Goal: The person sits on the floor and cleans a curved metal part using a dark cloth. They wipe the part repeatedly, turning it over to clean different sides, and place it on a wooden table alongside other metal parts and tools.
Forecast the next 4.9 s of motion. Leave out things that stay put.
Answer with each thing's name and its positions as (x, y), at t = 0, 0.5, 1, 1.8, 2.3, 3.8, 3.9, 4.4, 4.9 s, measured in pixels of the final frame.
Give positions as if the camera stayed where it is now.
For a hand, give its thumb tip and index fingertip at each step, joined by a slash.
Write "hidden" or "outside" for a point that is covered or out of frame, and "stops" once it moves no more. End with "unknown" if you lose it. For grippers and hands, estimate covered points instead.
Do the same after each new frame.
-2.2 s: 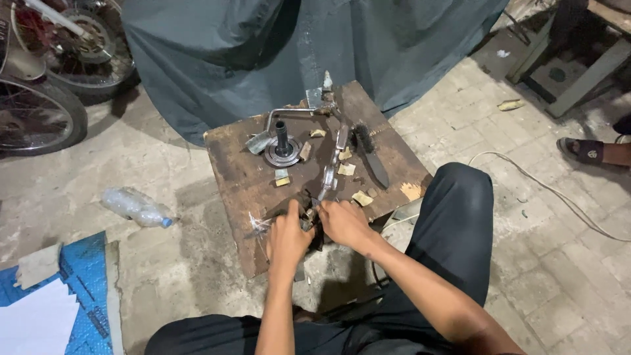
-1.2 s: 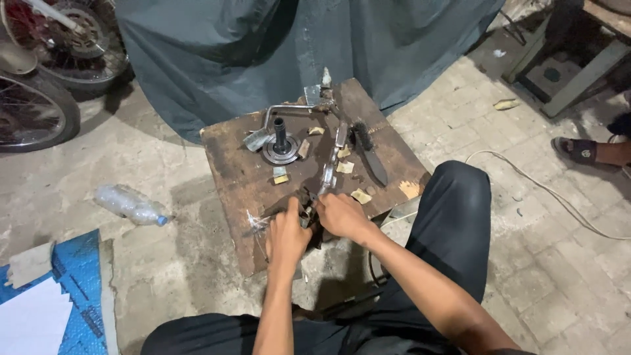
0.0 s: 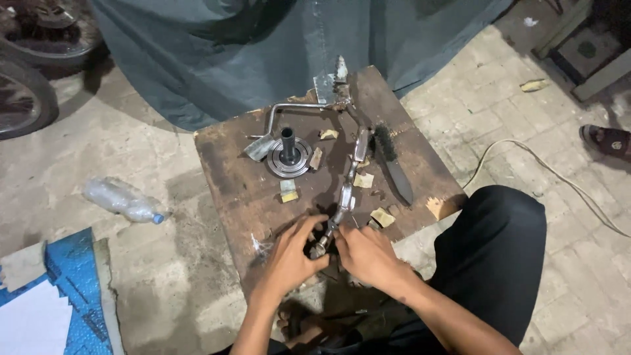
long curved metal bar with brackets: (352, 171) (339, 154) (335, 163) (350, 188) (350, 202) stops
left hand: (316, 249)/(316, 216) (317, 243)/(320, 203) (315, 249)/(315, 218) (321, 270)/(326, 233) (320, 286)/(325, 253) (321, 285)/(322, 248) stops
right hand: (342, 239)/(345, 246) (332, 229)/(336, 224) (330, 241)/(334, 238) (337, 256)/(344, 260) (338, 273)/(341, 279) (338, 270)/(343, 279) (336, 273)/(343, 278) stops

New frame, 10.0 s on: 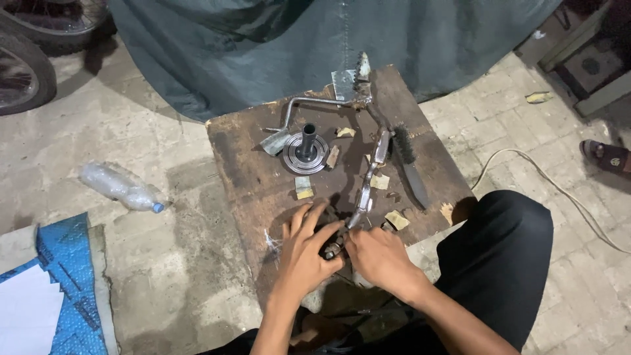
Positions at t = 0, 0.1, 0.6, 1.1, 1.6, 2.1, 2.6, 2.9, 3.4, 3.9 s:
small flat metal scraper blade: hidden hidden hidden hidden (346, 230) (358, 243) hidden hidden hidden (345, 242)
left hand: (337, 261)/(341, 225) (339, 259)/(342, 228) (338, 261)/(343, 223) (338, 262)/(344, 221) (341, 258)/(343, 224) (344, 264)/(338, 214) (339, 266)/(322, 251) (338, 265)/(320, 255) (333, 270)/(314, 245) (330, 259)/(319, 242)
right hand: (352, 245)/(359, 246) (354, 245)/(361, 252) (354, 242)/(363, 246) (354, 239)/(362, 246) (354, 244)/(358, 249) (364, 254)/(362, 262) (365, 240)/(369, 260) (368, 239)/(366, 255) (372, 247)/(370, 244) (351, 245)/(352, 253)

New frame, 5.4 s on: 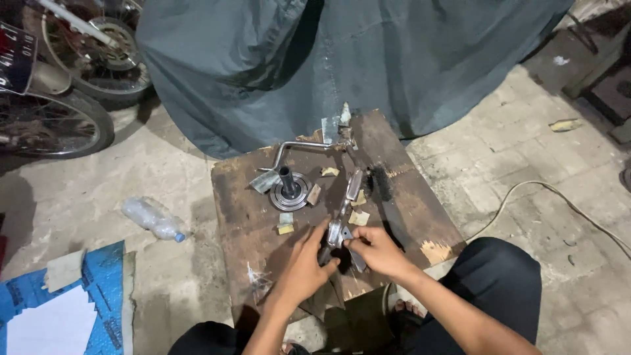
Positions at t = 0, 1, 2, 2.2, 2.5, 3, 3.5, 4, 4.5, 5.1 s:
small flat metal scraper blade: (354, 250) (348, 253) (340, 249) (338, 251) (339, 254) (348, 232) stops
left hand: (334, 266)/(328, 217) (323, 263)/(326, 212) (329, 272)/(325, 207) (327, 270)/(325, 207) (320, 273)/(325, 206) (322, 266)/(326, 208) (333, 250)/(327, 211) stops
right hand: (349, 243)/(351, 251) (345, 253)/(348, 261) (338, 251)/(340, 257) (336, 253)/(336, 260) (336, 257)/(336, 264) (355, 241)/(353, 239) (353, 239)/(346, 229) (349, 240)/(344, 232) (350, 240)/(347, 234) (350, 238)/(351, 234)

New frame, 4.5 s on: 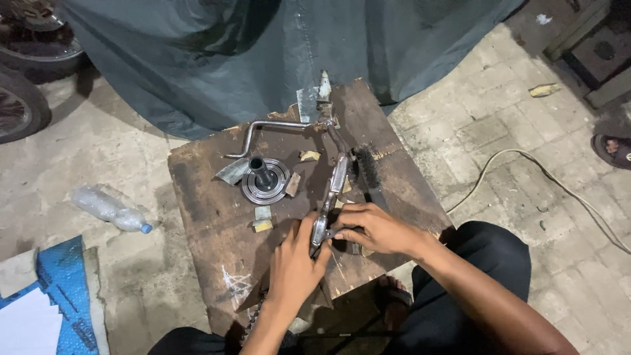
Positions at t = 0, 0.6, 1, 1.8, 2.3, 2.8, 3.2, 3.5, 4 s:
small flat metal scraper blade: (336, 233) (336, 234) (334, 233) (335, 231) (336, 230) (341, 226) (345, 186) stops
left hand: (323, 245)/(314, 216) (323, 245)/(314, 215) (324, 248)/(315, 213) (322, 243)/(313, 214) (323, 242)/(312, 212) (322, 240)/(312, 213) (335, 199)/(320, 180) (341, 194)/(330, 171) (338, 191)/(331, 176)
right hand: (339, 239)/(335, 233) (339, 237)/(339, 232) (340, 239)/(344, 234) (340, 237)/(338, 229) (344, 237)/(339, 229) (341, 236)/(338, 228) (350, 191)/(352, 190) (347, 188)/(350, 188) (349, 186)/(352, 185)

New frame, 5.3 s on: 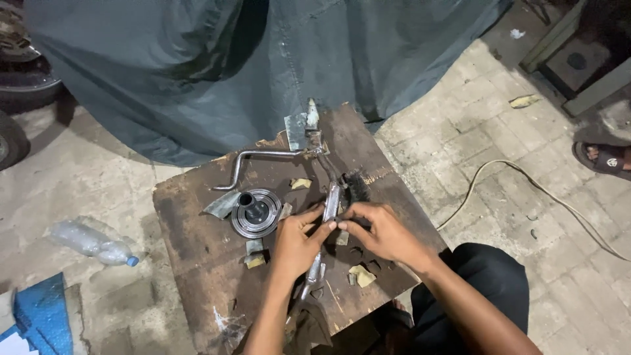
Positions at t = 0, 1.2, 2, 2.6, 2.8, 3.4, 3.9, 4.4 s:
long curved metal bar with brackets: (323, 233) (321, 234) (324, 227) (322, 225) stops
small flat metal scraper blade: (340, 220) (339, 219) (341, 211) (341, 204) (338, 204) (337, 196) (338, 198) (339, 192)
left hand: (330, 227)/(322, 209) (328, 225)/(321, 208) (332, 216)/(321, 197) (331, 212)/(327, 179) (331, 209)/(327, 181) (327, 205)/(323, 182) (329, 209)/(325, 180) (329, 204)/(323, 180)
right hand: (343, 224)/(344, 226) (338, 221)/(340, 220) (345, 216)/(347, 215) (342, 204)/(344, 208) (339, 207)/(341, 206) (340, 200)/(341, 201) stops

